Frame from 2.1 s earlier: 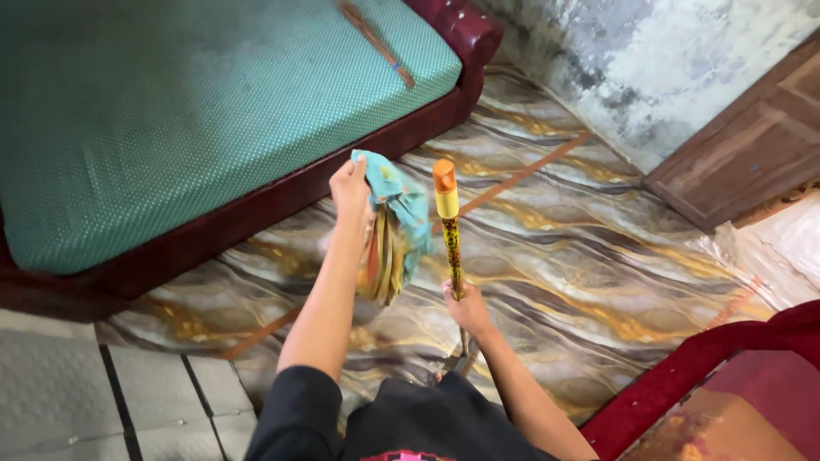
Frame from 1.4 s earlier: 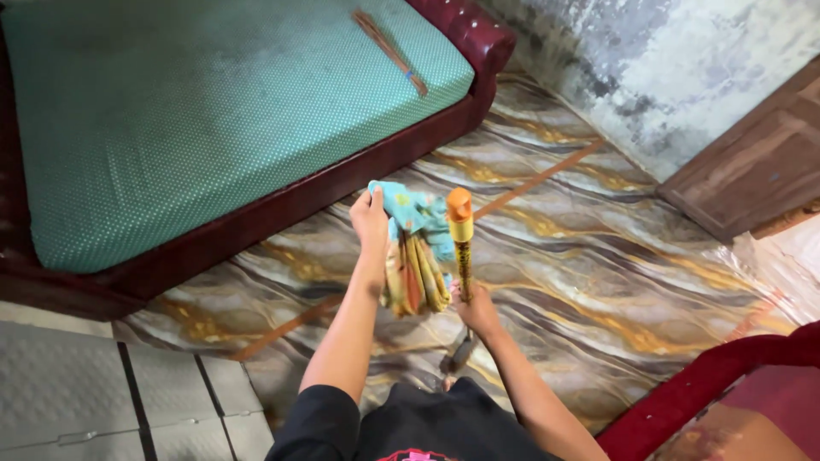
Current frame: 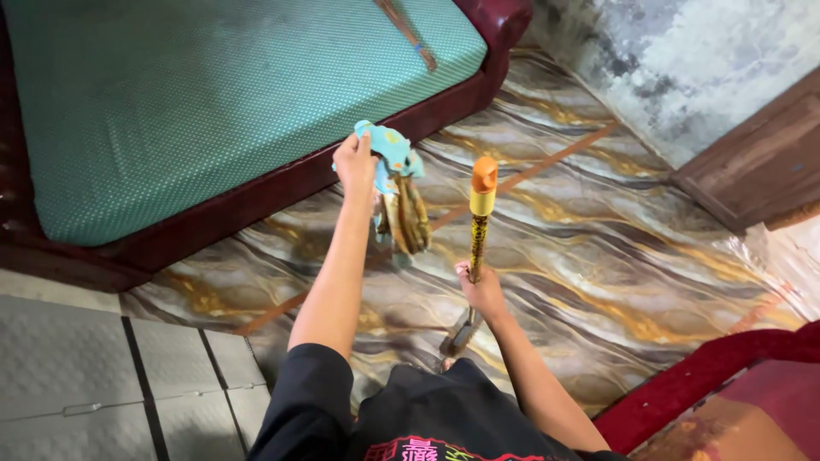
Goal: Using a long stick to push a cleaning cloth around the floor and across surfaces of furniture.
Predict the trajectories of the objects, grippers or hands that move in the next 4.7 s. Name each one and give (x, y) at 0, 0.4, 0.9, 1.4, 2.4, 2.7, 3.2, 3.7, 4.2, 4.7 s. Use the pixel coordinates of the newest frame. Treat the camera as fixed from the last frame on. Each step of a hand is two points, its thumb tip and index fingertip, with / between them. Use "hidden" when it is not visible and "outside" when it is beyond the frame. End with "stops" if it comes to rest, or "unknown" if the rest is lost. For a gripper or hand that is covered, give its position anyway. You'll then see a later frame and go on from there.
turquoise and yellow patterned cloth: (397, 190) (383, 217) (367, 282) (350, 421) outside outside outside stops
long yellow mop stick with orange cap: (477, 256) (450, 256) (429, 266) (424, 317) (433, 459) (426, 459) outside (432, 414) (423, 384) (348, 385)
left hand: (365, 132)/(375, 139) (350, 160)/(356, 156) (315, 249)/(321, 243) (280, 439)/(292, 431) outside outside outside (422, 406)/(419, 413) (389, 362)/(396, 370) (357, 373)/(347, 389)
right hand: (459, 270)/(458, 268) (436, 270)/(435, 267) (429, 293)/(423, 288) (430, 355)/(424, 353) outside outside outside outside (524, 430)/(498, 416) (354, 389)/(372, 384)

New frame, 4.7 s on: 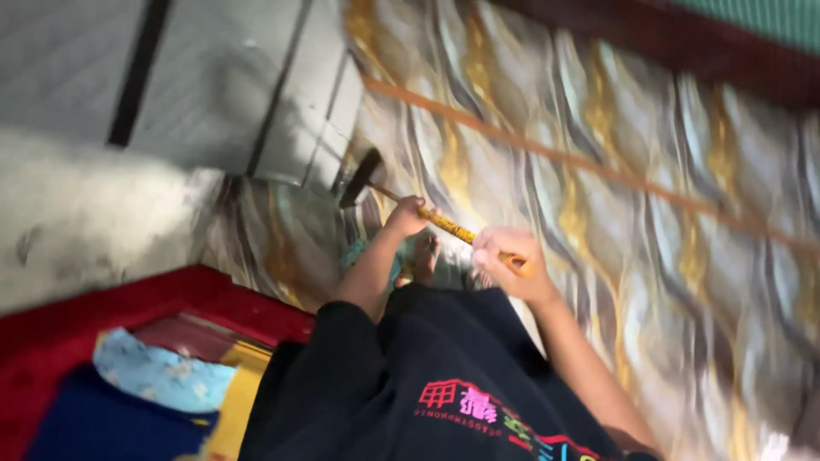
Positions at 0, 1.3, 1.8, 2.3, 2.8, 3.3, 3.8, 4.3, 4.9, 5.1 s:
long yellow mop stick with orange cap: (445, 224) (454, 211) (506, 221) (448, 202) (471, 211) (473, 197) (447, 175) (521, 125) (459, 92) (511, 85)
left hand: (442, 214)/(423, 214) (445, 202)/(435, 202) (510, 219)/(497, 218) (447, 200)/(442, 199) (467, 213)/(465, 208) (475, 207)/(471, 202) (444, 177)/(442, 178) (524, 138)/(518, 145) (443, 111)/(438, 107) (505, 121)/(500, 108)
right hand: (480, 255)/(495, 267) (480, 227)/(500, 246) (517, 253)/(546, 280) (466, 212)/(479, 236) (496, 251)/(525, 274) (475, 199)/(492, 221) (466, 182)/(496, 196) (534, 91)/(556, 110) (508, 50)/(530, 65) (541, 21)/(550, 38)

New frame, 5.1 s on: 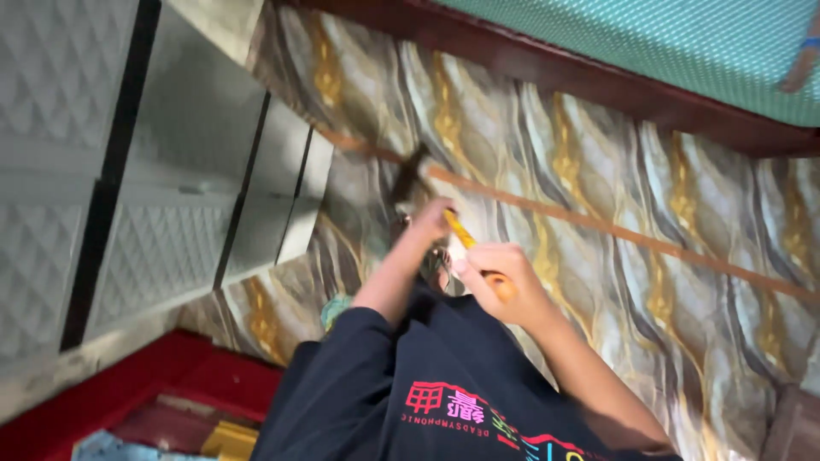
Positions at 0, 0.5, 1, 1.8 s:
long yellow mop stick with orange cap: (456, 227) (396, 171) (425, 146) (417, 46)
left hand: (462, 220)/(458, 206) (398, 175)/(397, 165) (457, 163)/(449, 167) (436, 78)/(427, 86)
right hand: (458, 263)/(467, 276) (399, 191)/(415, 209) (377, 133)/(403, 153) outside

